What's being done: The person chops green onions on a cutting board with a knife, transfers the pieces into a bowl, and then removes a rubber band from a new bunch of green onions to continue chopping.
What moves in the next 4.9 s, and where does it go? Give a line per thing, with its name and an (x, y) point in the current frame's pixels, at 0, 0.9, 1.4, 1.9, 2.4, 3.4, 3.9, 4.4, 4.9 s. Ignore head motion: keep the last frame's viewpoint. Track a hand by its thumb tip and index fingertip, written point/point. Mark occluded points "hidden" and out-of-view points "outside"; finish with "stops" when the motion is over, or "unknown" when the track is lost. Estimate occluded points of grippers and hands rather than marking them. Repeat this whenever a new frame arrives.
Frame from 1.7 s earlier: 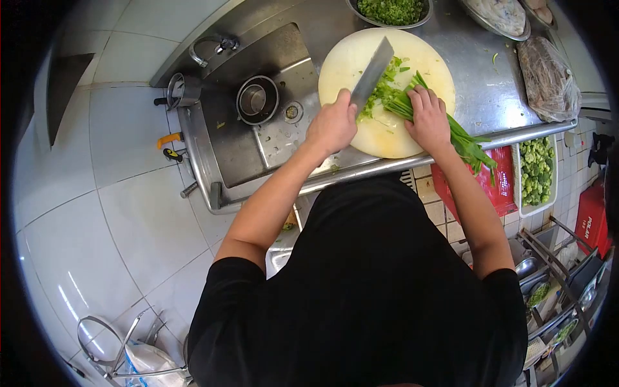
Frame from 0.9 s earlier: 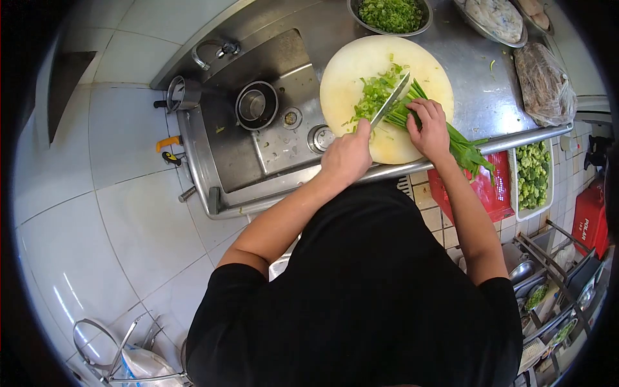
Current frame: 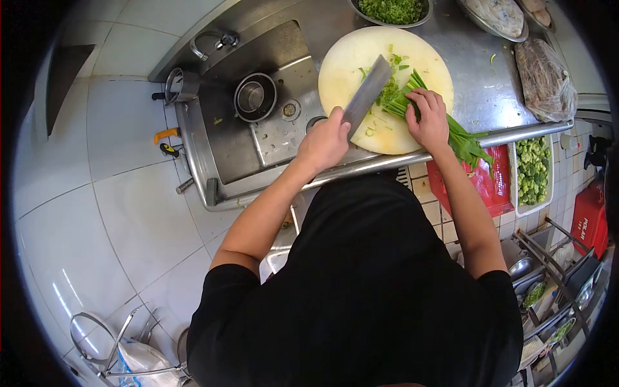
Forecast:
steel cleaver with wooden handle: (367, 94) (355, 62) (348, 46) (359, 63) (360, 79) (368, 52) (349, 79) (310, 66) (348, 97)
pile of chopped green onion pieces: (386, 89) (386, 89) (386, 89) (386, 89) (386, 89) (372, 80) (354, 104) (350, 96) (367, 88)
left hand: (348, 129)/(340, 124) (336, 87)/(329, 84) (327, 79)/(320, 77) (331, 90)/(329, 83) (320, 108)/(309, 89) (330, 60)/(345, 50) (308, 68)/(332, 68) (289, 74)/(285, 84) (339, 119)/(338, 127)
right hand: (412, 107)/(412, 96) (346, 168)/(340, 163) (327, 163)/(326, 160) (372, 136)/(377, 131) (349, 102)/(324, 64) (359, 135)/(403, 123) (356, 128)/(394, 116) (328, 108)/(379, 93) (349, 85)/(368, 74)

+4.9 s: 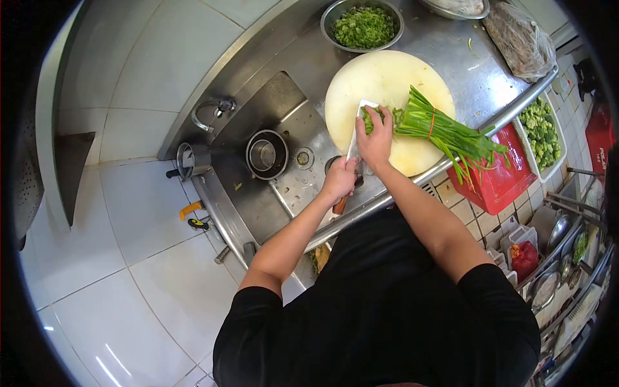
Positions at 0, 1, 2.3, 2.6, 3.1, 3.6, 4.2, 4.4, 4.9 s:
steel cleaver with wooden handle: (358, 134) (317, 11) (366, 121) (378, 131) (381, 118) (381, 105) (377, 131) (382, 116) (377, 137)
bunch of green onions tied with a red rubber band: (444, 130) (444, 130) (427, 142) (428, 145) stops
pile of chopped green onion pieces: (372, 119) (360, 25) hidden hidden hidden hidden hidden hidden hidden
left hand: (356, 157)/(357, 165) (314, 42)/(315, 47) (362, 163)/(354, 158) (369, 170)/(360, 165) (371, 166)/(365, 155) (373, 144)/(365, 141) (367, 168)/(362, 156) (373, 153)/(364, 148) (371, 167)/(366, 155)
right hand: (356, 122)/(369, 106) (379, 2)/outside (392, 134)/(389, 128) stops

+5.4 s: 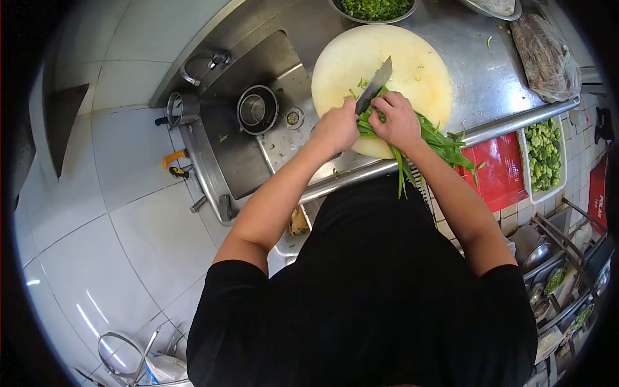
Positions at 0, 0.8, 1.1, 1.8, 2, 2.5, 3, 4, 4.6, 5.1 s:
steel cleaver with wooden handle: (373, 86) (373, 84) (371, 95) (377, 94) (366, 111) (379, 87) (380, 97) (372, 109) (370, 109) (383, 92)
left hand: (354, 122)/(347, 113) (354, 118)/(347, 109) (353, 131)/(346, 122) (356, 131)/(347, 124) (352, 139)/(344, 132) (362, 119)/(354, 113) (356, 136)/(349, 128) (357, 143)/(348, 135) (355, 137)/(346, 130) (365, 128)/(357, 120)

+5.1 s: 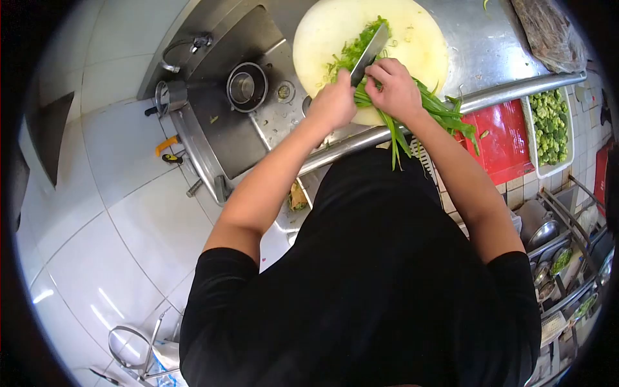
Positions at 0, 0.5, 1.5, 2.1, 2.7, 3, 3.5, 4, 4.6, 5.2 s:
steel cleaver with wooden handle: (368, 55) (361, 73) (364, 76) (369, 60) (370, 68) (364, 72) (359, 37) (352, 51) (279, 87) (292, 120)
bunch of green onions tied with a red rubber band: (413, 104) (416, 104) (416, 105) (415, 105) (415, 107) (417, 109) (437, 78) (434, 72) (436, 67) (429, 72)
pile of chopped green onion pieces: (356, 50) (356, 50) (356, 50) (356, 50) (356, 50) (356, 50) (350, 35) (347, 46) stops
left hand: (351, 95)/(343, 88) (346, 109)/(340, 99) (348, 112)/(339, 102) (352, 97)/(342, 88) (355, 114)/(346, 103) (352, 110)/(342, 100) (343, 72)/(332, 65) (325, 93)/(311, 80) (250, 119)/(235, 107) (274, 132)/(274, 140)
right hand: (373, 79)/(371, 73) (374, 78)/(373, 72) (378, 80)/(377, 75) (380, 81)/(379, 76) (380, 81)/(379, 77) (377, 89)/(381, 70) (405, 68)/(411, 29) (308, 62)/(309, 15) (363, 23)/(365, 6) (333, 142)/(344, 130)

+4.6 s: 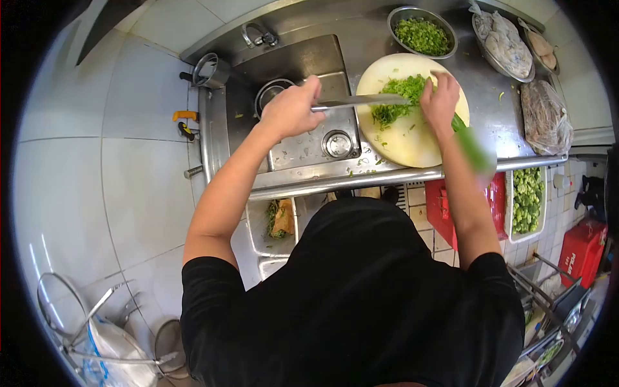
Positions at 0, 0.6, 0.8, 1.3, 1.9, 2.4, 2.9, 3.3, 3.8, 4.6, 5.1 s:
steel cleaver with wooden handle: (360, 101) (324, 142) (334, 150) (337, 160) (332, 165) (339, 123) (373, 86) (353, 85) (378, 113) (388, 50) (408, 60)
pile of chopped green onion pieces: (398, 98) (398, 98) (398, 98) (398, 98) (398, 98) (398, 98) (413, 95) (405, 95) (413, 93) (421, 86) (401, 99)
left hand: (321, 115)/(314, 99) (303, 146)/(299, 153) (315, 150)/(307, 157) (319, 155)/(314, 157) (318, 163)/(311, 169) (317, 130)/(311, 136) (345, 94)/(338, 97) (335, 94)/(333, 103) (372, 126)/(370, 133) (369, 62)/(366, 68) (384, 66)/(390, 63)
right hand: (424, 84)/(430, 73) (357, 172)/(368, 165) (367, 168)/(378, 163) (370, 173)/(376, 170) (345, 177)/(354, 171) (371, 125)/(374, 122) (371, 115)/(407, 96) (366, 116)/(404, 96) (390, 95)/(408, 84) (426, 23)/(435, 23) (389, 89)/(411, 86)

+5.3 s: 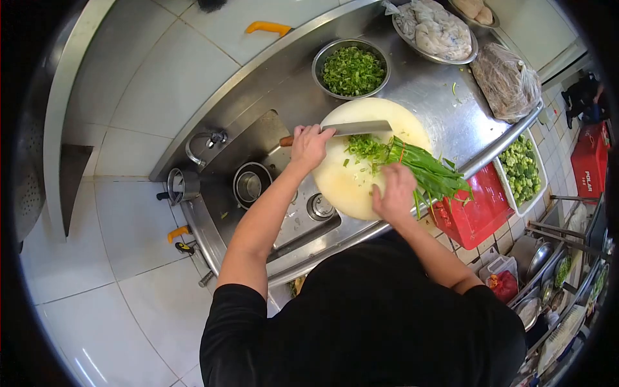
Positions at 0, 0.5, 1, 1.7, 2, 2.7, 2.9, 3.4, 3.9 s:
steel cleaver with wooden handle: (353, 128) (352, 133) (339, 129) (306, 151) (333, 170) (328, 82) (314, 72) (334, 161) (349, 141)
bunch of green onions tied with a red rubber band: (425, 169) (427, 163) (426, 162) (435, 159) (435, 159) (435, 159) (435, 159) (421, 157) (393, 178)
pile of chopped green onion pieces: (366, 149) (366, 149) (366, 149) (353, 155) (351, 158) (344, 66) (351, 72) stops
left hand: (323, 138)/(332, 132) (322, 140)/(333, 135) (308, 143)/(318, 133) (293, 167)/(293, 174) (324, 187)/(322, 193) (330, 109)/(326, 113) (311, 100)/(307, 103) (324, 186)/(320, 180) (354, 182)/(350, 154)
right hand: (373, 190)/(383, 164) (415, 168)/(421, 143) (400, 181)/(410, 157) (344, 172)/(372, 148) (339, 170)/(359, 148) (336, 57)/(339, 52) (339, 52)/(341, 48) (404, 155)/(407, 121) (390, 173)/(393, 143)

